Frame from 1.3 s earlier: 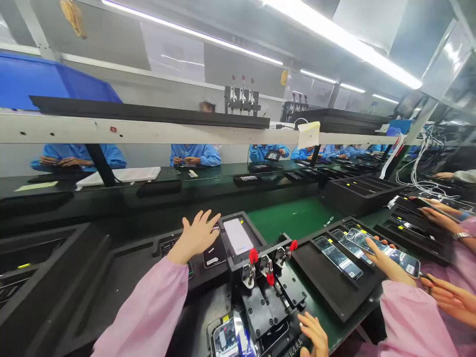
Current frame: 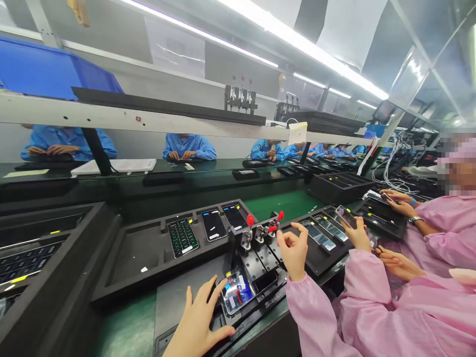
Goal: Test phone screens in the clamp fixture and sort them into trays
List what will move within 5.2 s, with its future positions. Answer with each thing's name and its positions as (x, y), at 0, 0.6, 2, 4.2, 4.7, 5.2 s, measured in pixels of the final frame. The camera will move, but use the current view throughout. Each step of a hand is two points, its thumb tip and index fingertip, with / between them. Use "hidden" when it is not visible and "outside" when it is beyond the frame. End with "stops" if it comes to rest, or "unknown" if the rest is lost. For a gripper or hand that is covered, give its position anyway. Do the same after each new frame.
phone screen with yellow tab: (237, 294) (253, 285) (254, 285) (209, 313) (172, 337) (177, 334)
black sliding fixture plate: (241, 299) (255, 291) (256, 291) (211, 321) (173, 343) (173, 343)
red-handled toggle clamp lever: (281, 215) (279, 239) (283, 220) stops
left hand: (229, 326)/(226, 281) (247, 312)/(240, 274) (242, 320)/(237, 273) (181, 348)/(178, 301) unknown
right hand: (279, 232)/(290, 225) (284, 251)/(279, 238) unknown

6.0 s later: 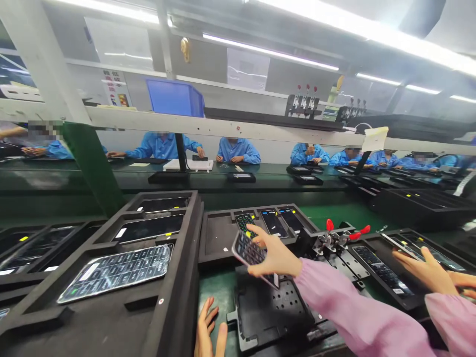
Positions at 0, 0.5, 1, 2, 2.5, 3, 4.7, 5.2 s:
phone screen with yellow tab: (254, 257) (220, 237) (223, 232) stops
phone screen with yellow tab: (274, 223) (274, 223) (272, 224) (266, 308) (289, 301) (303, 295) stops
black sliding fixture plate: (269, 309) (269, 309) (269, 309) (269, 309) (269, 309) (310, 303) (304, 302) (304, 302)
right hand: (252, 270)/(248, 226) (212, 227)/(226, 207) (270, 216)/(275, 214) (290, 325)/(265, 272) (323, 266)/(321, 246) (354, 261)/(351, 259) unknown

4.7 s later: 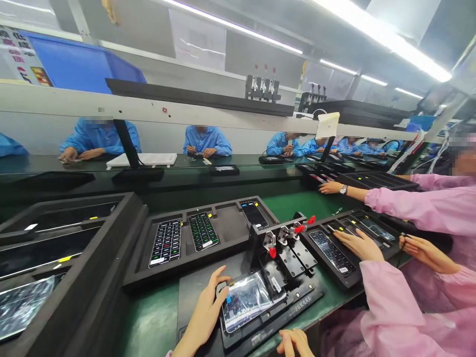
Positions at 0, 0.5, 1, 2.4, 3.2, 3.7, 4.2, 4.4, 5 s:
phone screen with yellow tab: (246, 301) (246, 301) (246, 301) (246, 301) (246, 301) (246, 301) (246, 301) (246, 301) (258, 294)
black sliding fixture plate: (249, 309) (249, 309) (249, 309) (249, 309) (249, 309) (249, 309) (249, 309) (249, 309) (261, 301)
red-handled toggle clamp lever: (272, 252) (272, 252) (272, 252) (272, 252) (272, 252) (272, 253) (274, 252) (282, 259) (301, 240)
left hand: (224, 286)/(225, 269) (225, 288)/(225, 269) (224, 285)/(226, 269) (223, 280)/(225, 268) (223, 283)/(226, 269) (232, 343)/(220, 278) (224, 341)/(224, 280) (227, 344)/(225, 280) (247, 329)/(245, 276)

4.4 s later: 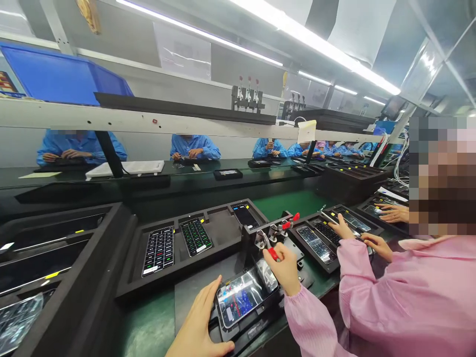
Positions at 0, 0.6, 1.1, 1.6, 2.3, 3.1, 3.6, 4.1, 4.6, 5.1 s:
phone screen with yellow tab: (241, 297) (252, 289) (253, 289) (253, 289) (253, 289) (253, 289) (253, 289) (254, 288) (267, 282) (266, 283)
black sliding fixture plate: (244, 304) (255, 296) (256, 296) (256, 296) (256, 296) (256, 296) (256, 296) (256, 295) (270, 289) (268, 289)
red-handled toggle clamp lever: (272, 254) (288, 235) (277, 243) (277, 242) (277, 243) (277, 243) (277, 242) (286, 226) stops
red-handled toggle clamp lever: (296, 217) (296, 217) (296, 217) (296, 217) (296, 217) (296, 217) (296, 217) (296, 217) (300, 238) (289, 237)
left hand: (225, 340)/(221, 279) (244, 324)/(239, 274) (243, 324)/(243, 279) (245, 326)/(242, 277) (244, 326)/(242, 277) (243, 328)/(242, 277) (245, 327)/(241, 276) (249, 328)/(243, 275) (268, 314)/(258, 267) (267, 317)/(256, 271)
right hand: (268, 250)/(283, 262) (286, 238)/(282, 230) (284, 254)/(282, 241) (282, 241)/(279, 246) (282, 242)/(279, 246) (275, 246)/(277, 249) (275, 246)/(277, 248) (298, 241)/(295, 240) (302, 246)/(300, 238) (297, 248)/(298, 240)

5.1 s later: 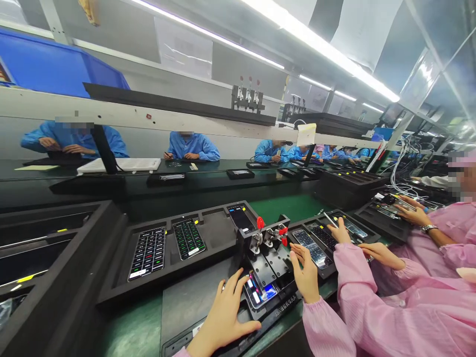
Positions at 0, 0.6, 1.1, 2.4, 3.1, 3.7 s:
phone screen with yellow tab: (261, 290) (261, 290) (261, 290) (261, 290) (232, 313) (187, 338)
black sliding fixture plate: (264, 297) (264, 297) (264, 297) (264, 297) (234, 319) (191, 343)
red-handled toggle clamp lever: (285, 241) (285, 241) (285, 241) (282, 241) (294, 224) (294, 224)
left hand: (259, 328)/(250, 277) (261, 338)/(249, 274) (260, 339)/(248, 274) (258, 329)/(247, 271) (206, 350)/(205, 291) (111, 338)/(118, 327)
right hand: (294, 255)/(294, 246) (282, 254)/(287, 245) (282, 253)/(284, 245) (286, 244)/(282, 251) (292, 294)/(289, 301) (226, 308)/(212, 292)

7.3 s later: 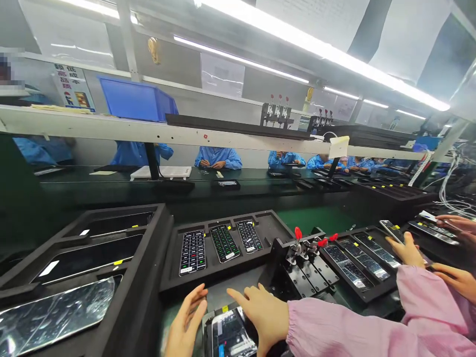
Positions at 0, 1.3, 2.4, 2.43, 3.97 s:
phone screen with yellow tab: (229, 334) (272, 317) (277, 311) stops
black sliding fixture plate: (232, 341) (232, 341) (278, 321) stops
right hand: outside/(228, 290) (298, 260)/(295, 245) (319, 319)/(314, 289) (325, 323)/(319, 294) unknown

